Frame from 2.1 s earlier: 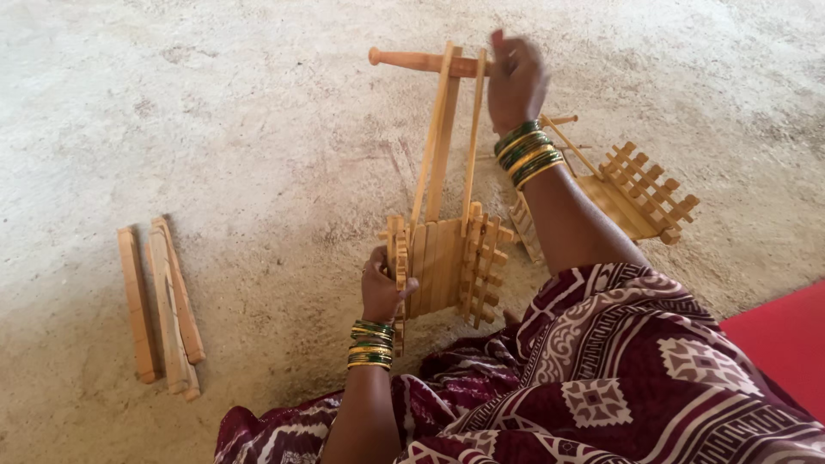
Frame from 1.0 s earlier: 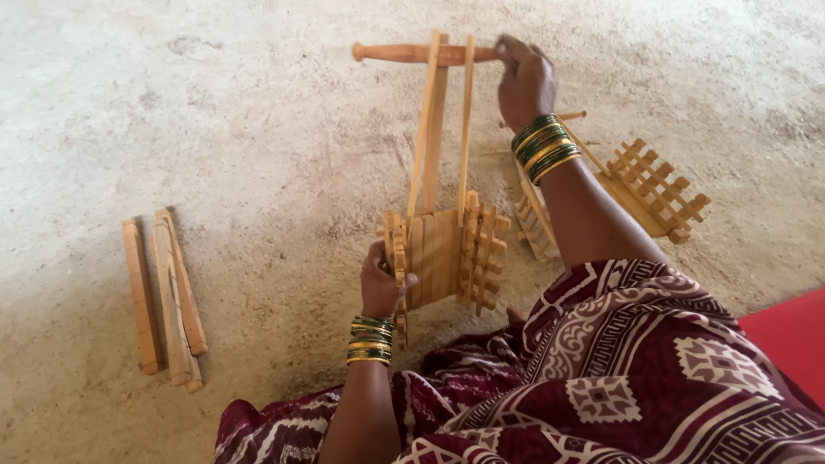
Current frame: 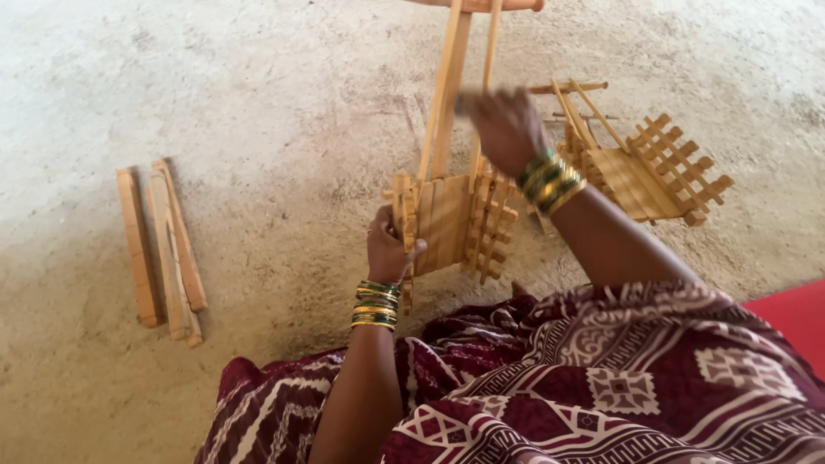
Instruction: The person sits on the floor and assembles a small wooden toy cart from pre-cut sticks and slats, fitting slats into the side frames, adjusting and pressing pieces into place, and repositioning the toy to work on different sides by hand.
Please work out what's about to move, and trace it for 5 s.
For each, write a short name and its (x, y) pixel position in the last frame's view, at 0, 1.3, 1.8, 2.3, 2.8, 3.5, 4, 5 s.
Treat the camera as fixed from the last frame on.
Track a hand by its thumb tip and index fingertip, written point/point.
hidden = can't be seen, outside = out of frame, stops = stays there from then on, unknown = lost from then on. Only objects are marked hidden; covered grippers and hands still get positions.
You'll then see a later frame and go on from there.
wooden toy cart with slatted sides: (443, 204) (442, 206) (452, 210) (455, 205) (444, 206) (450, 210) (465, 207) (451, 221)
small gray sandpaper piece: (463, 103) (445, 139) (424, 142) (478, 36) hidden hidden hidden hidden
left hand: (423, 236)/(404, 207) (422, 241)/(403, 212) (427, 241)/(409, 211) (430, 239)/(412, 209) (426, 239)/(408, 212) (434, 243)/(412, 213) (436, 245)/(417, 212) (432, 251)/(409, 215)
right hand: (481, 111)/(459, 104) (467, 145)/(447, 137) (456, 166)/(425, 147) (480, 74)/(456, 49) (451, 196)/(432, 181) (443, 177)/(411, 173) (424, 189)/(436, 201) (426, 171)/(426, 188)

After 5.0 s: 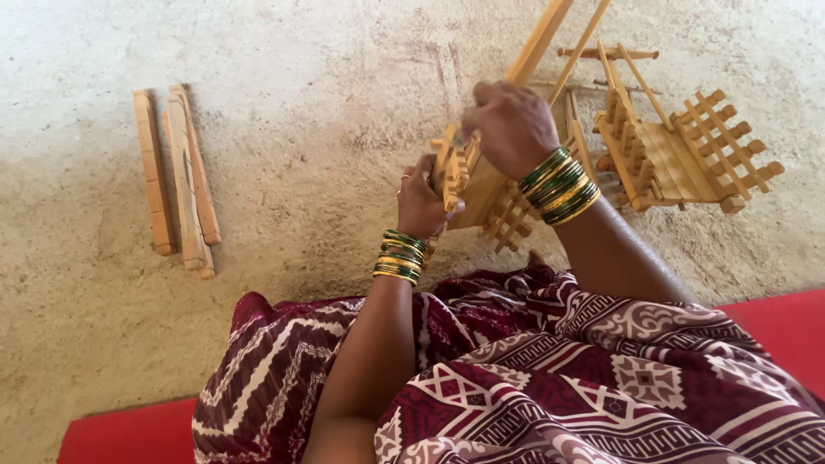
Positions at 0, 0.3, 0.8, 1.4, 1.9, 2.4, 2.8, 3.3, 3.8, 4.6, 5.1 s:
wooden toy cart with slatted sides: (485, 175) (480, 170) (485, 164) (491, 161) (492, 157) (487, 165) (480, 163) (476, 166) (468, 163) (462, 159) (541, 177)
small gray sandpaper piece: hidden hidden hidden hidden (548, 112) (546, 133) (547, 136) (550, 151) (536, 163) hidden hidden
left hand: (460, 205)/(441, 164) (458, 202)/(440, 164) (455, 196)/(441, 165) (460, 195)/(448, 162) (462, 192)/(448, 159) (458, 197)/(446, 170) (451, 196)/(438, 168) (445, 201)/(431, 174) (439, 193)/(424, 166) (433, 189)/(411, 162) (503, 207)/(458, 154)
right hand: (469, 115)/(465, 134) (492, 117)/(479, 129) (582, 139)/(578, 138) (560, 134)/(552, 128) (567, 125)/(554, 118) (565, 137)/(558, 140) (564, 146)/(554, 144) (563, 155)/(557, 156) (541, 173)/(539, 175) (583, 182)/(578, 180) (626, 200)/(603, 203)

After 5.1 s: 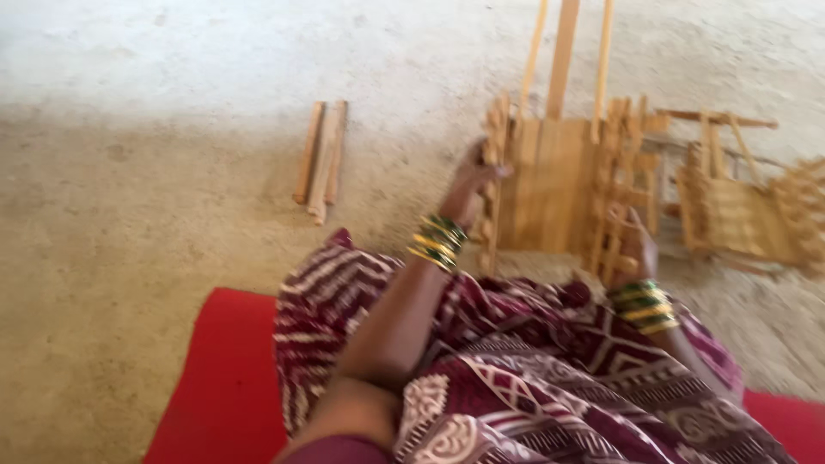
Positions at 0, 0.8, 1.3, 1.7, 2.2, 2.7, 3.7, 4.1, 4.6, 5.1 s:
wooden toy cart with slatted sides: (552, 168) (632, 195) (567, 190) (506, 218) (487, 226) (512, 216) (522, 214) (530, 211) (512, 182) (502, 185)
left hand: (503, 169)/(488, 139) (604, 170)/(570, 155) (522, 206)/(512, 179) (465, 202)/(478, 205) (436, 185)/(452, 193) (434, 194)/(449, 188) (522, 313)/(525, 320) (480, 249)/(483, 260) (458, 181)/(472, 196) (471, 193)/(474, 198)
right hand: (636, 208)/(615, 208) (712, 219)/(676, 221) (630, 232)/(623, 228) (572, 236)/(570, 223) (536, 245)/(542, 232) (569, 242)/(571, 229) (577, 221)/(577, 218) (590, 233)/(590, 225) (562, 211)/(566, 199) (547, 187)/(541, 195)

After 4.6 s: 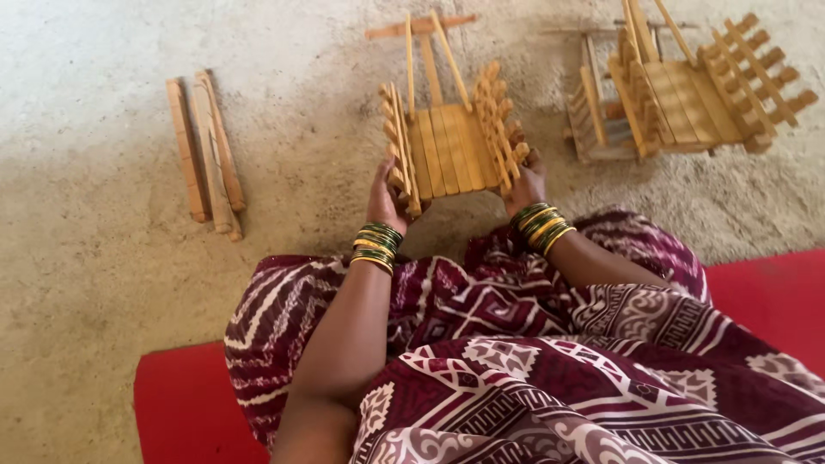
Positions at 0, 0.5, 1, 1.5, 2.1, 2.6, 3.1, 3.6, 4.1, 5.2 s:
wooden toy cart with slatted sides: (450, 139) (438, 143) (439, 147) (434, 144) (436, 142) (436, 142) (432, 148) stops
left hand: (387, 159)/(408, 168) (406, 164)/(410, 165) (413, 171)/(409, 166) (410, 173)/(407, 173) (411, 172)/(408, 176) (410, 172)/(404, 169) (409, 175)/(403, 177) stops
right hand: (513, 157)/(514, 142) (490, 133)/(485, 144) (439, 178)/(431, 163) (428, 195)/(423, 175) (429, 199)/(420, 172) (439, 204)/(421, 178) (440, 184)/(430, 166) (427, 137)/(424, 132) (425, 120)/(418, 115) (431, 137)/(424, 131)

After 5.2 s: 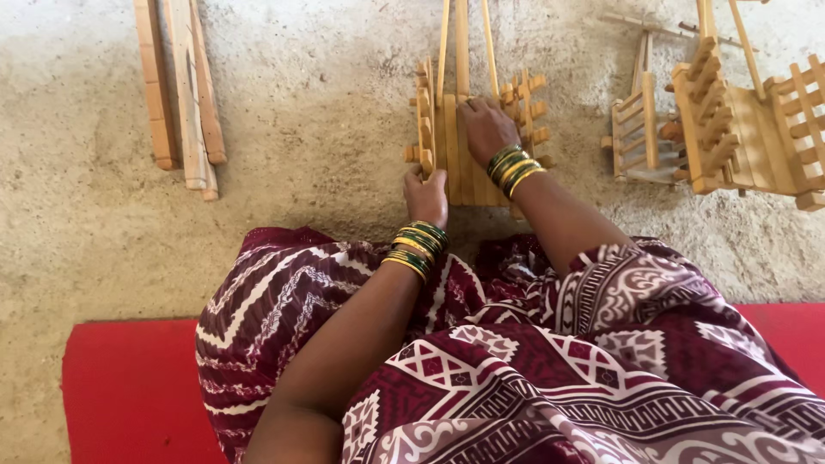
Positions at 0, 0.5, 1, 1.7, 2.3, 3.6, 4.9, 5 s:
wooden toy cart with slatted sides: (469, 137) (472, 141) (475, 149) (478, 148) (479, 150) (476, 144) (481, 131) (483, 129)
small gray sandpaper piece: hidden hidden hidden (467, 201) hidden (451, 186) (432, 94) (429, 115)
left hand: (439, 170)/(425, 166) (444, 166)/(428, 165) (434, 160)/(438, 155) (432, 158)/(437, 148) (436, 160)/(417, 156) (413, 165)/(416, 158) (420, 147)/(418, 135) (419, 148)/(421, 138)
right hand: (476, 124)/(469, 115) (489, 196)/(482, 189) (486, 212)/(476, 198) (477, 218)/(475, 204) (483, 218)/(482, 208) (459, 192)/(455, 186) (433, 112)/(436, 112) (432, 123)/(432, 118)

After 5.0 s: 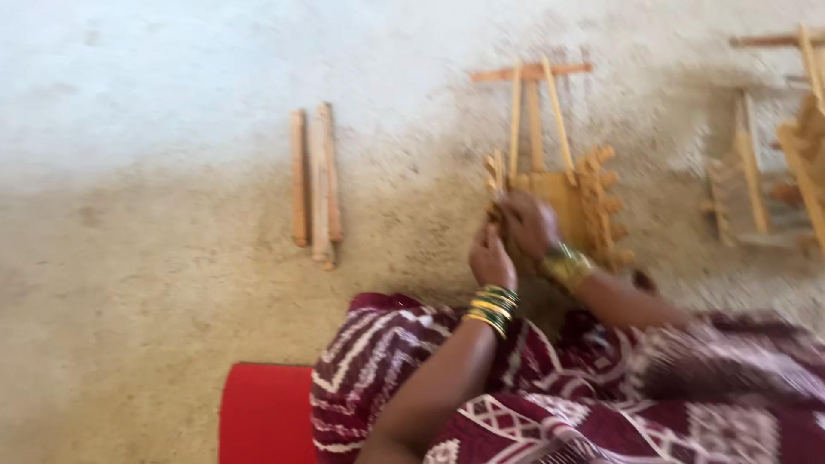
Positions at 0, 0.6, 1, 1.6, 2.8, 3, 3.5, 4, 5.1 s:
small gray sandpaper piece: (498, 198) (507, 223) hidden hidden (499, 174) (502, 167) (508, 153) (508, 148) (517, 223)
right hand: (500, 205)/(501, 200) (508, 220)/(509, 216) (511, 185)/(508, 180) (512, 146)/(502, 149) (504, 174)/(494, 169) (520, 158)/(518, 156) (517, 162)/(507, 149) (520, 161)/(511, 161) (533, 232)/(512, 218)

